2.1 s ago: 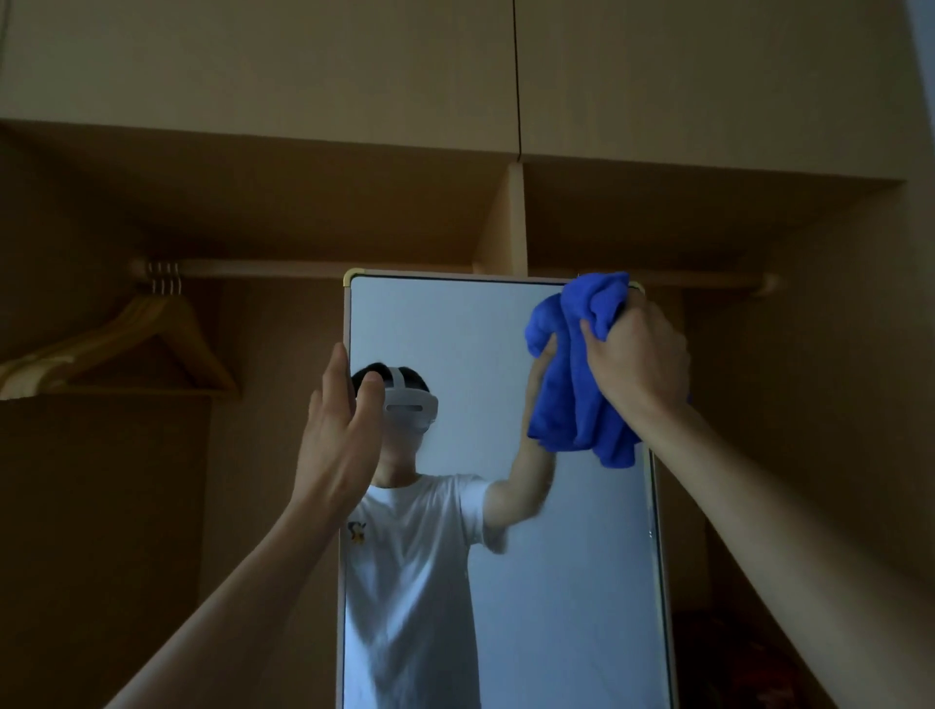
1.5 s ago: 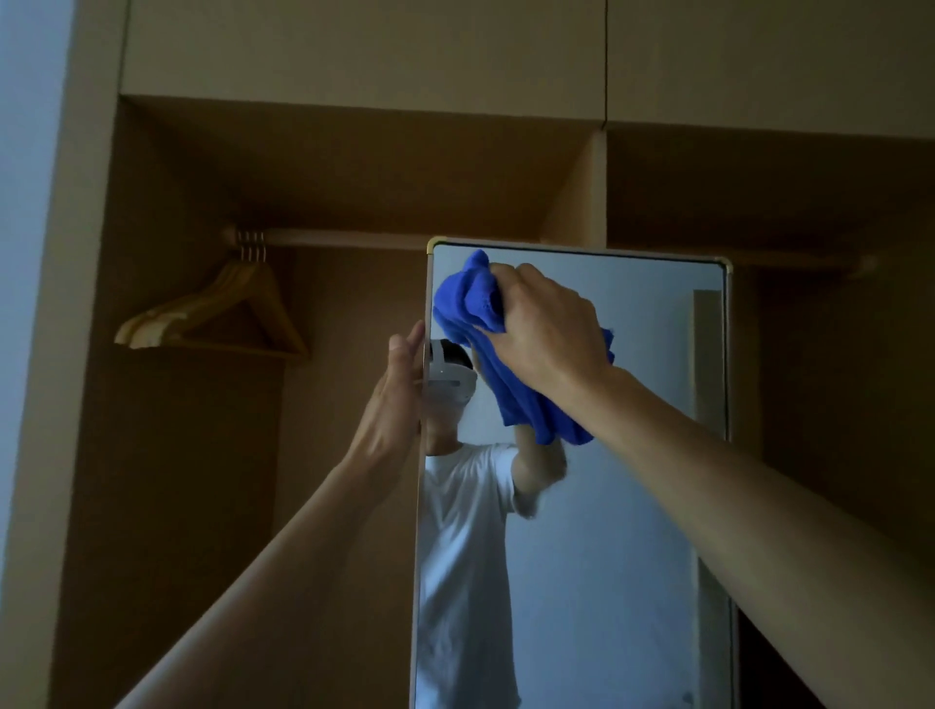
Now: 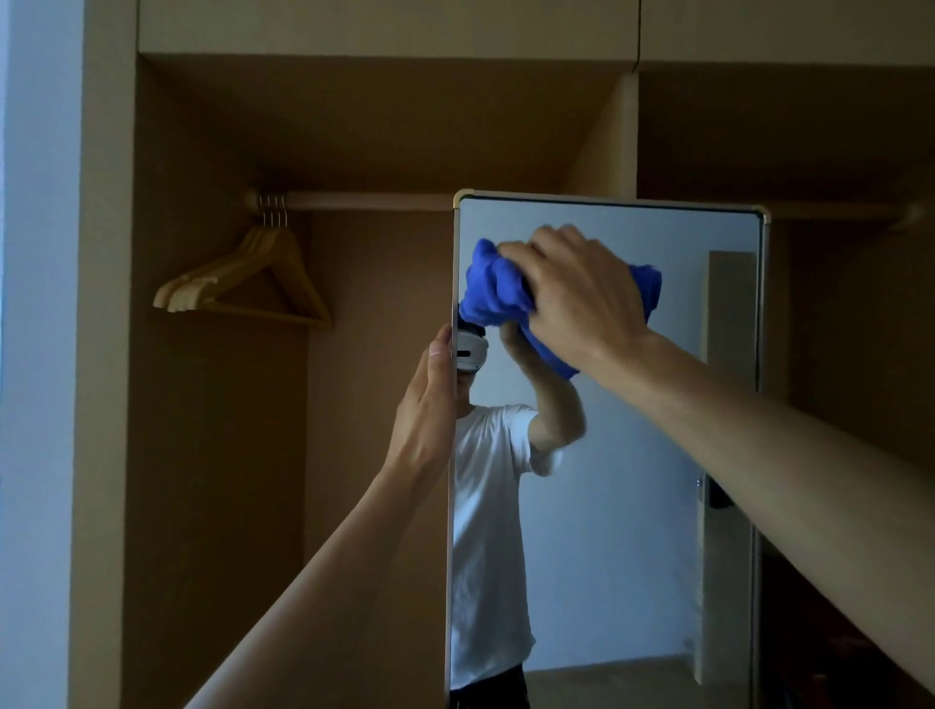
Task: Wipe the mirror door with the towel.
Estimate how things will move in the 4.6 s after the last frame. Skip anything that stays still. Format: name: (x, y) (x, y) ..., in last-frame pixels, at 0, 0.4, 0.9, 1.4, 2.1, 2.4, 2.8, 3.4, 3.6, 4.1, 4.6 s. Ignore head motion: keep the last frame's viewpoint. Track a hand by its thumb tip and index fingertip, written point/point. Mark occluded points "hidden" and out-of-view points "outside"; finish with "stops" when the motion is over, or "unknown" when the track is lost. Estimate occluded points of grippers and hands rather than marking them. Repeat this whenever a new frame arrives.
blue towel: (538, 304) (537, 400) (591, 307) (608, 412) (651, 330) (657, 424) (711, 306) (709, 397) (741, 316) (742, 406) (773, 383)
left hand: (437, 338)/(454, 318) (440, 347)/(450, 329) (473, 356)/(444, 327) (495, 378)/(448, 343) (507, 391)/(448, 356) (507, 396)/(448, 362) (510, 400)/(444, 372) (516, 404)/(445, 377) (517, 406)/(447, 376) stops
right hand: (527, 294)/(509, 253) (542, 409)/(506, 370) (580, 300)/(564, 255) (610, 413)/(579, 400) (643, 349)/(625, 324) (649, 428)/(618, 407) (693, 308)/(672, 268) (703, 400)/(668, 380) (726, 322)/(705, 279) (749, 424)/(716, 376) (767, 337)/(776, 328)

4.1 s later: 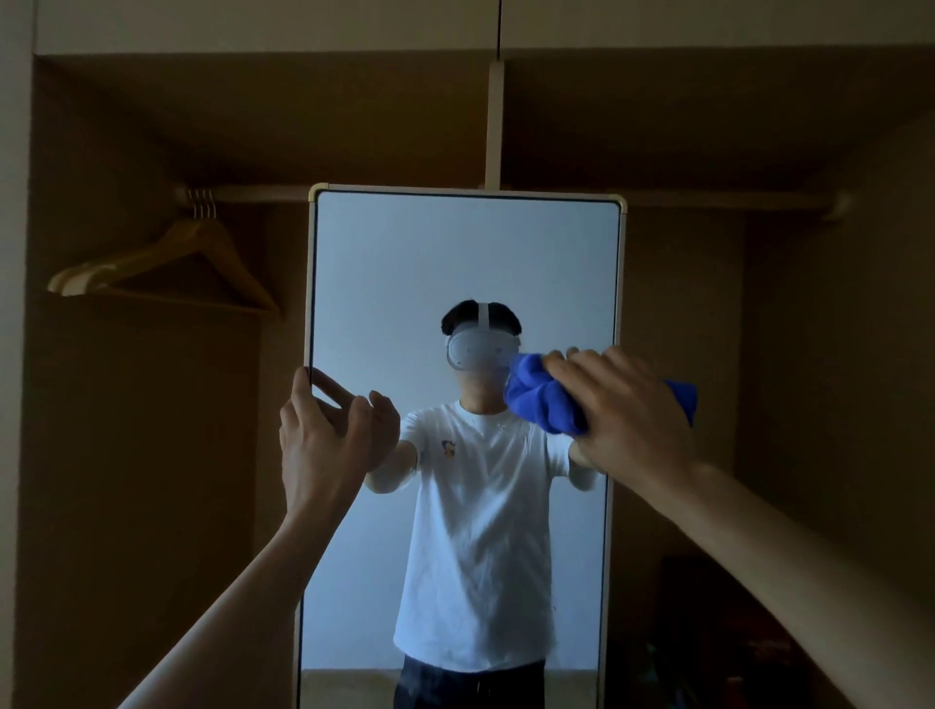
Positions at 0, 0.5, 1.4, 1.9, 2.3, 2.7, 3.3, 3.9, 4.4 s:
blue towel: (581, 395) (612, 372) (477, 359) (321, 365) (341, 371) (439, 370) (592, 377) (549, 378) (413, 383)
left hand: (361, 397)/(302, 363) (359, 396)/(301, 362) (327, 375)/(325, 375) (287, 369)/(322, 362) (305, 372)/(328, 371) (333, 387)/(322, 378) (342, 394)/(301, 367) (335, 391)/(306, 369) (276, 383)/(325, 403)
right hand: (589, 413)/(555, 365) (604, 326)/(619, 318) (471, 315)/(500, 291) (318, 334)/(339, 311) (337, 339)/(356, 318) (432, 328)/(454, 312) (591, 339)/(618, 309) (559, 352)/(586, 319) (407, 360)/(400, 328)

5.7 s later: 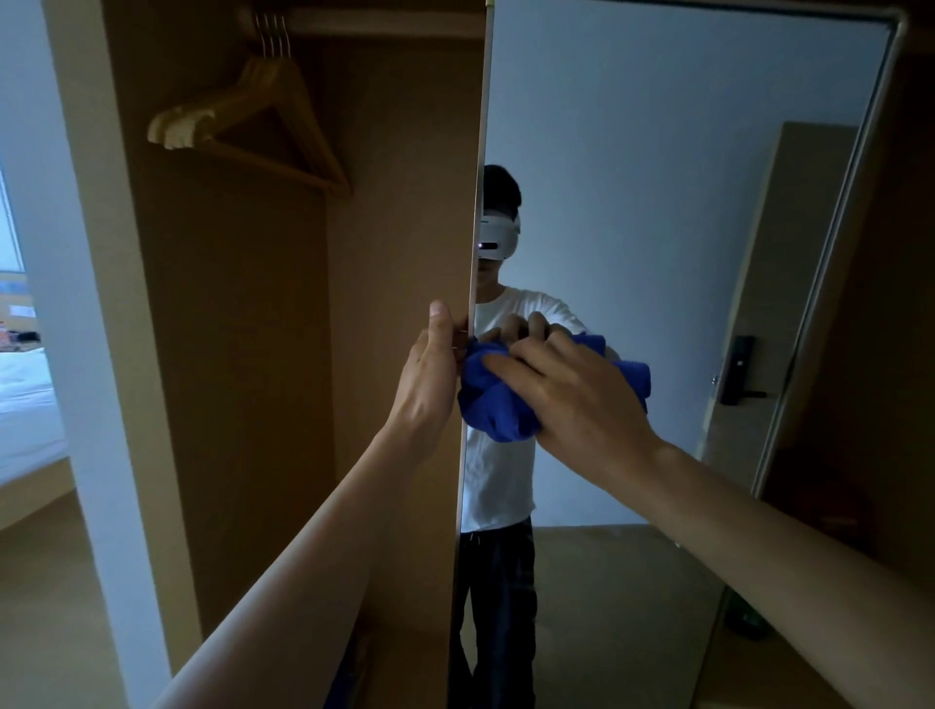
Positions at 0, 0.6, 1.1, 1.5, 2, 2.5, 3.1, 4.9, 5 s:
blue towel: (533, 392) (614, 242) (594, 398) (647, 308) (650, 297) (633, 400) (718, 331) (612, 370) (580, 372)
left hand: (434, 300)/(501, 317) (457, 317)/(486, 348) (482, 333)/(489, 348) (523, 372)/(501, 380) (522, 351)/(476, 349) (535, 384)/(463, 354) (526, 389)/(453, 360) (493, 395)/(475, 374) (488, 393)/(473, 373)
right hand: (534, 395)/(498, 358) (610, 247)/(589, 214) (584, 401)/(550, 368) (655, 312)/(622, 276) (662, 300)/(633, 273) (636, 395)/(597, 370) (719, 327)/(683, 292) (609, 355)/(634, 300) (576, 359)/(596, 303)

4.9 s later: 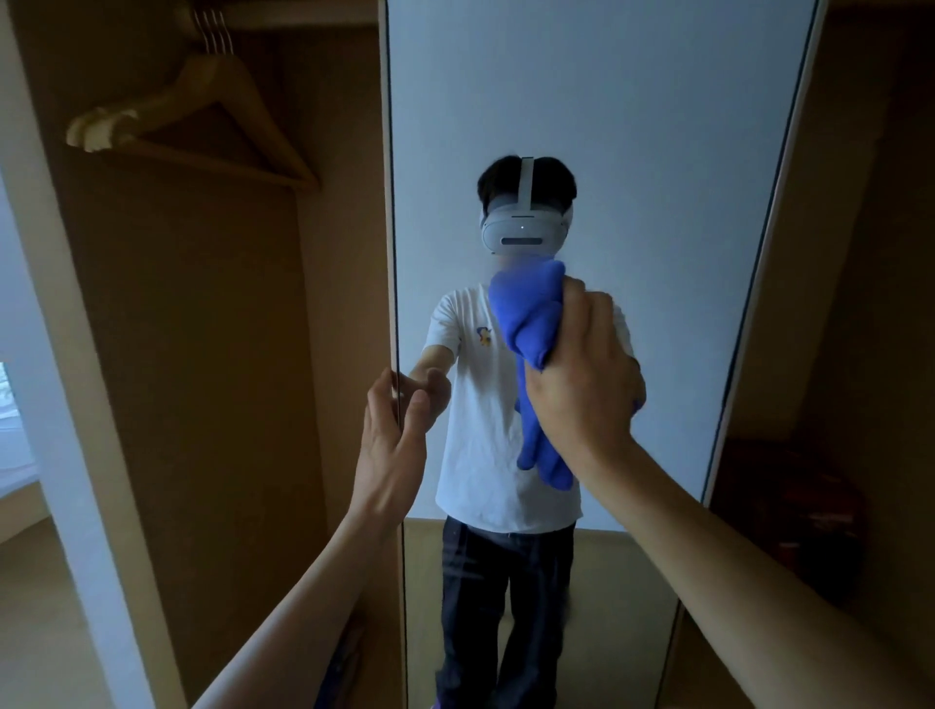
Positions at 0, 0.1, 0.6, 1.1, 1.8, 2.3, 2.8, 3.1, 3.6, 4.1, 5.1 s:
blue towel: (538, 363) (504, 365) (416, 375) (601, 390) (676, 394) (501, 398) (453, 393) (458, 427) (466, 495) (492, 426) (590, 401)
left hand: (417, 390)/(405, 369) (410, 388)/(403, 369) (387, 383)/(418, 375) (408, 397)/(390, 364) (408, 400)/(386, 365) (394, 401)/(385, 367) (373, 404)/(406, 389) (371, 411)/(412, 409) (376, 431)/(405, 425) (380, 465)/(403, 453) (425, 485)/(412, 454)
right hand: (534, 347)/(557, 287) (500, 352)/(518, 292) (408, 360)/(430, 314) (593, 358)/(615, 313) (679, 360)/(713, 329) (503, 390)/(516, 342) (451, 400)/(416, 355) (454, 444)/(420, 393) (454, 510)/(425, 461) (477, 423)/(453, 382) (572, 399)/(551, 355)

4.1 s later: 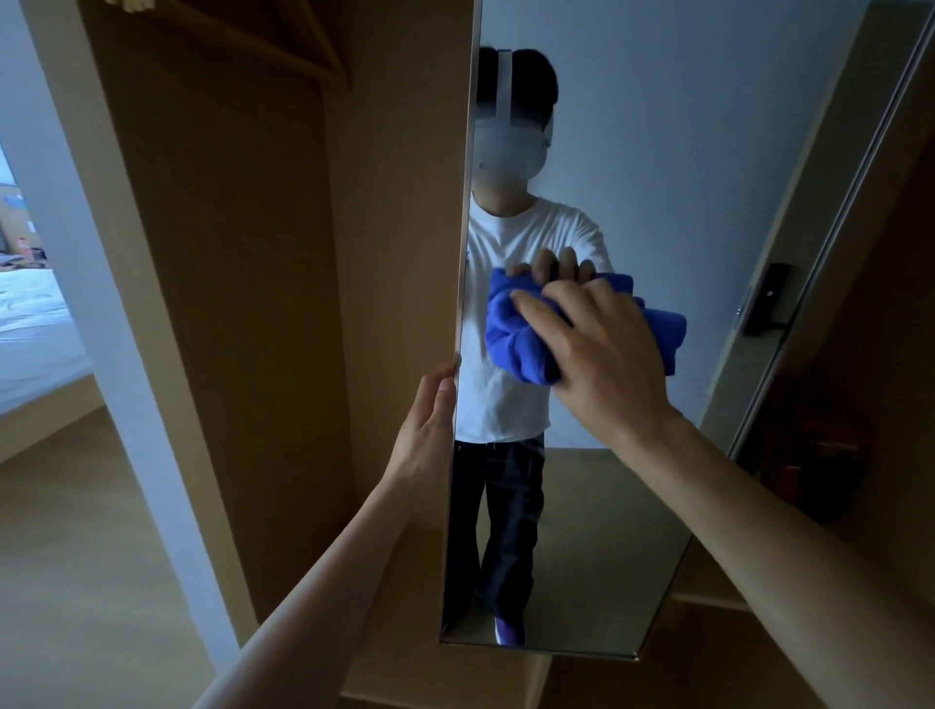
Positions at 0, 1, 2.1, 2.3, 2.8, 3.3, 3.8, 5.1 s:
blue towel: (567, 336) (668, 314) (719, 334) (705, 390) (733, 388) (747, 407) (749, 414) (542, 385)
left hand: (446, 372)/(464, 362) (489, 392)/(474, 364) (507, 406)/(446, 369) (508, 408)/(445, 371) (512, 422)/(449, 381) (514, 424)/(451, 384) (505, 414)/(441, 385) (477, 390)/(479, 364)
right hand: (551, 333)/(529, 291) (650, 312)/(633, 267) (696, 331)/(677, 289) (674, 395)/(659, 353) (708, 390)/(684, 350) (724, 410)/(706, 364) (738, 405)/(766, 364) (525, 396)/(564, 335)

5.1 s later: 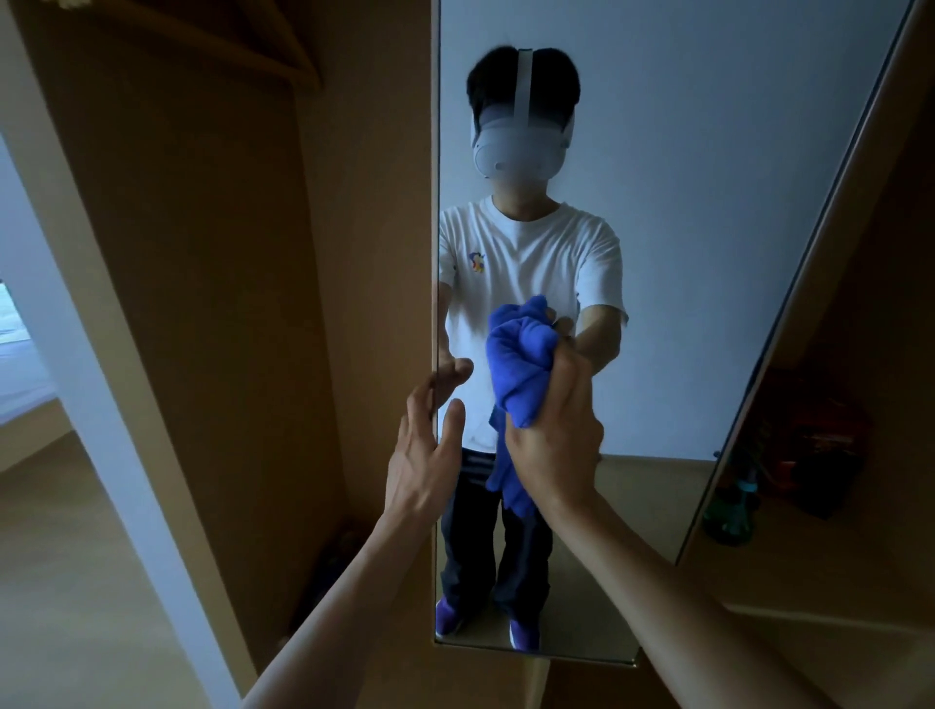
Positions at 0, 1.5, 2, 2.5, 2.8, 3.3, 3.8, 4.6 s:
blue towel: (523, 392) (745, 404) (600, 392) (458, 401) (486, 394) (498, 450) (505, 515) (519, 431)
left hand: (455, 400)/(456, 372) (445, 416)/(431, 383) (435, 414)/(435, 381) (411, 408)/(443, 398) (411, 410)/(439, 394) (409, 420)/(435, 398) (414, 425)/(431, 400) (418, 415)/(445, 429)
right hand: (506, 403)/(544, 339) (762, 391)/(793, 371) (599, 375)/(623, 344) (438, 393)/(476, 352) (483, 400)/(462, 354) (472, 463)/(459, 409) (487, 542)/(465, 489) (497, 439)/(477, 395)

